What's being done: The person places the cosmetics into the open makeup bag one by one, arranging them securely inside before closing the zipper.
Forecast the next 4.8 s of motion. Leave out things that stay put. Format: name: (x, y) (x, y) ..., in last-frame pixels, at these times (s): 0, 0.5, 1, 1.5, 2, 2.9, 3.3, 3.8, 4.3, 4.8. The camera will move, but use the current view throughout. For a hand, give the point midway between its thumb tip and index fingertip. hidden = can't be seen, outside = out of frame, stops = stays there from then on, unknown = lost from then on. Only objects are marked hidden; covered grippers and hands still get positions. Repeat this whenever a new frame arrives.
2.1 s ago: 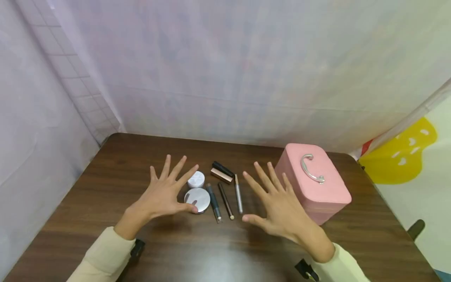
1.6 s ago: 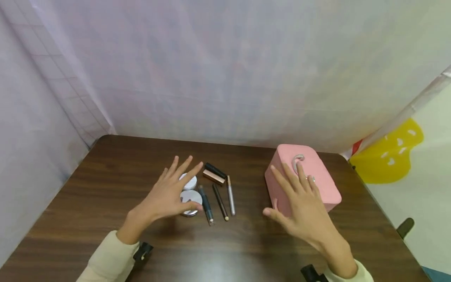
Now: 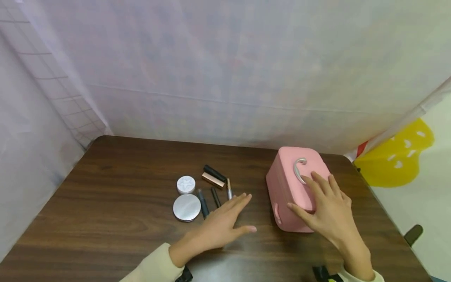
pink makeup bag with silver handle: (297, 188) (288, 190) (278, 193) (272, 195) (270, 197) (274, 199) (277, 199) (286, 198) stops
right hand: (299, 189) (288, 193) (277, 199) (270, 201) (267, 203) (303, 188) (322, 184) (356, 180) (361, 188) (362, 194)

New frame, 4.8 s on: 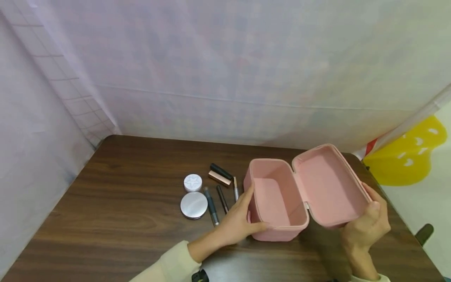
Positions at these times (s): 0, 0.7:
left hand: (265, 199) (244, 196)

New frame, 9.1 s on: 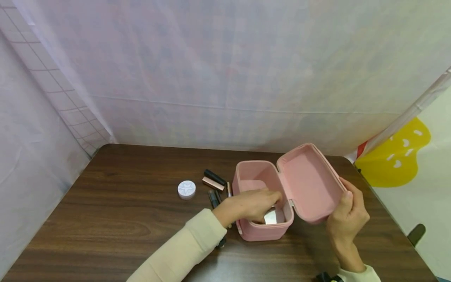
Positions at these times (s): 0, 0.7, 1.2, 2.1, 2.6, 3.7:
round silver compact: (271, 215) (269, 218) (269, 219) (268, 218) (264, 219) (262, 217)
left hand: (276, 210) (277, 210) (276, 210) (276, 210) (273, 208) (274, 195)

